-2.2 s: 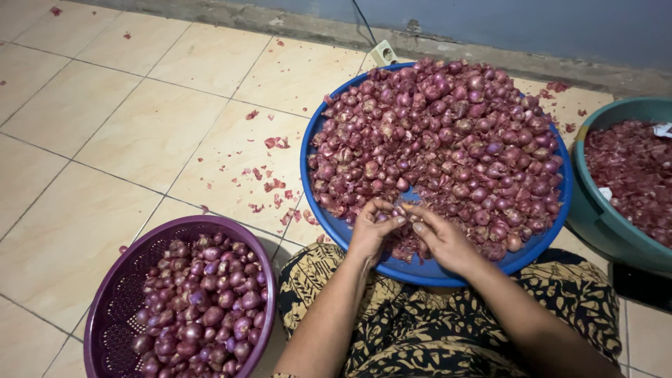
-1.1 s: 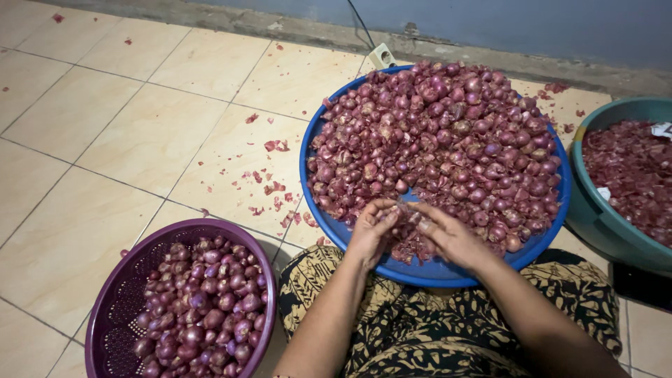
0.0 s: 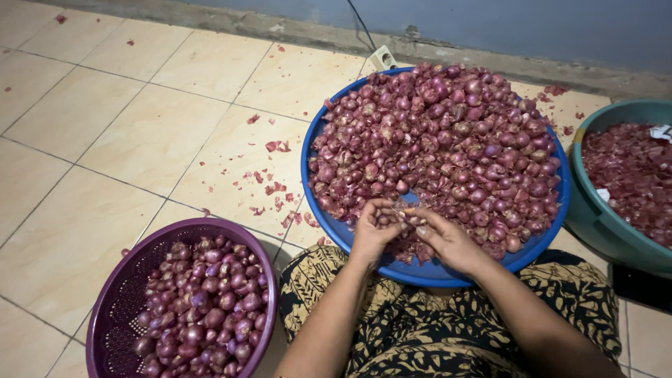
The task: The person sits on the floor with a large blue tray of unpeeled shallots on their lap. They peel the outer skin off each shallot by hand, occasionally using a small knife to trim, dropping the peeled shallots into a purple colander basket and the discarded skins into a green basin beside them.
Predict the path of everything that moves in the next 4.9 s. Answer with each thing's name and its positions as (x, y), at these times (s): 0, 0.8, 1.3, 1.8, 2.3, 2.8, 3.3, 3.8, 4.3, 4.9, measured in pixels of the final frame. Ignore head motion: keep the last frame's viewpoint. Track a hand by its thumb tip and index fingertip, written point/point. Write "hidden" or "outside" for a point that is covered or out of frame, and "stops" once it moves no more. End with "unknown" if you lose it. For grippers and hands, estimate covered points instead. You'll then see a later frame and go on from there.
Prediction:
small knife with green handle: (414, 217) (416, 214) (437, 206) (433, 210) (412, 191) (360, 190) (378, 179) (380, 198) (374, 205) (378, 203)
handful of shallot skins: (410, 248) (410, 248) (410, 248) (410, 248) (410, 248) (393, 234) (398, 234) (440, 250) (671, 179) hidden
left hand: (403, 224)/(392, 205) (382, 217)/(384, 207) (408, 215)/(413, 212) (270, 225)/(264, 227) (416, 228)/(407, 209) (360, 215)/(354, 209) (375, 209)/(368, 205) (375, 217)/(367, 211) (368, 226)/(361, 218) (374, 224)/(367, 218)
right hand: (419, 232)/(409, 212) (426, 224)/(414, 212) (433, 197)/(424, 181) (432, 199)/(418, 187) (423, 186)/(408, 169) (394, 229)/(396, 205) (393, 249)/(388, 227) (414, 259)/(426, 259) (625, 170)/(640, 179) (423, 258)/(421, 243)

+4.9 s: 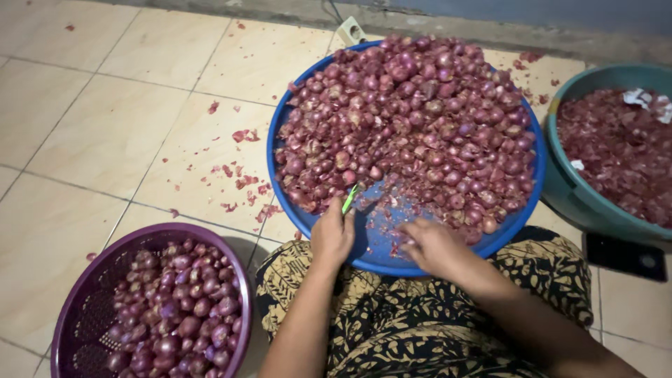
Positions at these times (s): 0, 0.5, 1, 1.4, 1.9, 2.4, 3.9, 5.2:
small knife with green handle: (354, 189) (357, 183) (369, 181) (367, 168) (366, 175) (389, 193) hidden (394, 181)
round purple shallot: (376, 217) (376, 217) (376, 217) (376, 217) (376, 217) (376, 217) (376, 217) (370, 200)
left hand: (351, 210)/(344, 204) (353, 207)/(344, 202) (373, 204)/(355, 203) (367, 198)/(360, 194) (378, 212)/(380, 202) (365, 199)/(364, 187) (355, 195)/(353, 188) (362, 200)/(366, 189)
right hand: (403, 241)/(401, 226) (398, 205)/(388, 182) (427, 220)/(413, 207) (400, 204)/(400, 194) (371, 185)/(369, 173) (393, 192)/(385, 175) (379, 208)/(380, 193) (387, 188)/(382, 182)

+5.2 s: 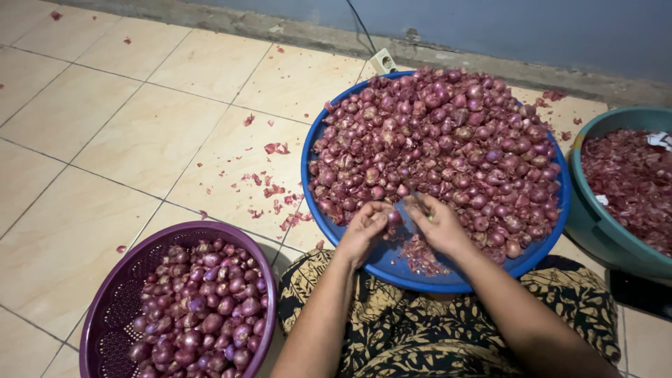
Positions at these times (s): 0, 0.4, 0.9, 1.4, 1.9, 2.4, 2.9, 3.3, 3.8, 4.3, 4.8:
small knife with green handle: (418, 203) (403, 218) (405, 220) (404, 211) (405, 220) (404, 219) (408, 220) (410, 218) (401, 196) (411, 212) (400, 217)
left hand: (386, 217)/(390, 208) (394, 226)/(385, 208) (396, 229)/(384, 218) (393, 219)/(388, 208) (380, 211)/(386, 208) (380, 215)/(380, 208) (380, 213)/(379, 211) (382, 221)/(382, 210) (383, 212)/(384, 211) (397, 220)/(398, 214) (390, 218)/(386, 213)
right hand: (411, 209)/(406, 202) (410, 230)/(403, 208) (407, 226)/(405, 214) (407, 214)/(400, 210) (405, 222)/(396, 211) (412, 223)/(403, 210) (412, 224)/(403, 210) (414, 221)/(407, 208) (397, 206)/(404, 196) (403, 218)/(397, 205) (405, 227)/(402, 208)

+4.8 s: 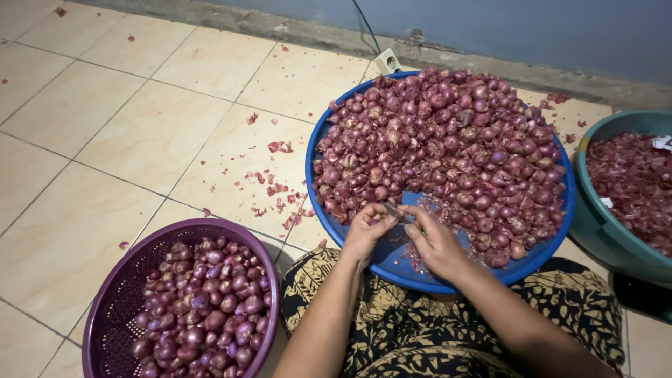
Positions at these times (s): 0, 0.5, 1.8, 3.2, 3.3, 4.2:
small knife with green handle: (403, 217) (406, 219) (423, 212) (438, 215) (434, 216) (406, 216)
reddish shallot: hidden hidden hidden (365, 176) (364, 174) (390, 214)
left hand: (393, 218)/(390, 213) (402, 225)/(398, 219) (406, 224)/(407, 220) (365, 199)/(370, 185) (369, 191)/(375, 177) (386, 220)/(385, 208)
right hand: (408, 227)/(406, 208) (412, 225)/(408, 215) (422, 221)/(425, 206) (426, 208)/(421, 202) (422, 209)/(417, 203) (407, 220)/(399, 209)

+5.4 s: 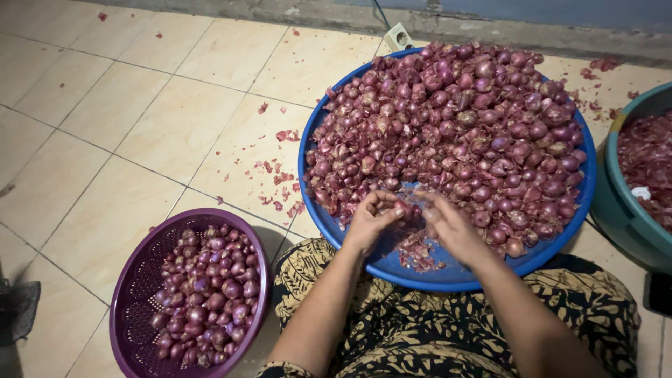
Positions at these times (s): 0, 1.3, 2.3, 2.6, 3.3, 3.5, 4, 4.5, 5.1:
small knife with green handle: (422, 205) (418, 206) (418, 207) (417, 207) (451, 200) (447, 209) (431, 210) (430, 210) (424, 208)
left hand: (398, 210)/(394, 198) (396, 211)/(391, 195) (395, 211)/(392, 196) (397, 212)/(393, 197) (415, 210)/(417, 202) (424, 220)/(427, 208) (418, 216)/(416, 201) (417, 215)/(412, 198) (403, 206)/(399, 198)
right hand: (428, 213)/(420, 197) (419, 216)/(411, 199) (422, 220)/(415, 200) (425, 216)/(417, 201) (447, 214)/(458, 197) (434, 211)/(436, 202) (433, 222)/(427, 203) (438, 221)/(427, 205) (429, 220)/(420, 201)

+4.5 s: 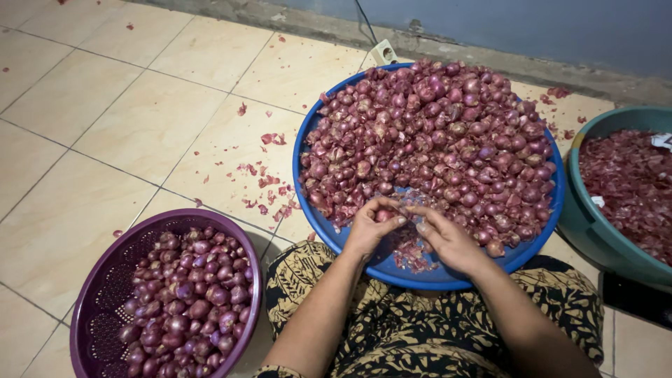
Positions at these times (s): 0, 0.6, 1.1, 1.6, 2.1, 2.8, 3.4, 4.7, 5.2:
small knife with green handle: (415, 216) (409, 214) (408, 213) (408, 213) (407, 214) (417, 215) (455, 210) (452, 222) (444, 210)
reddish shallot: (386, 215) (391, 212) (394, 212) (394, 212) (394, 213) (401, 213) (270, 225) hidden hidden
left hand: (402, 221)/(397, 204) (389, 211)/(385, 204) (390, 211)/(387, 203) (392, 212)/(390, 203) (392, 211)/(388, 205) (401, 219)/(395, 204) (283, 232)/(274, 219) (418, 222)/(421, 211) (417, 225)/(420, 211)
right hand: (422, 227)/(411, 212) (414, 225)/(405, 208) (416, 224)/(406, 208) (416, 222)/(407, 207) (410, 222)/(408, 201) (421, 224)/(413, 202) (443, 215)/(446, 200) (435, 227)/(438, 205) (432, 211)/(430, 203)

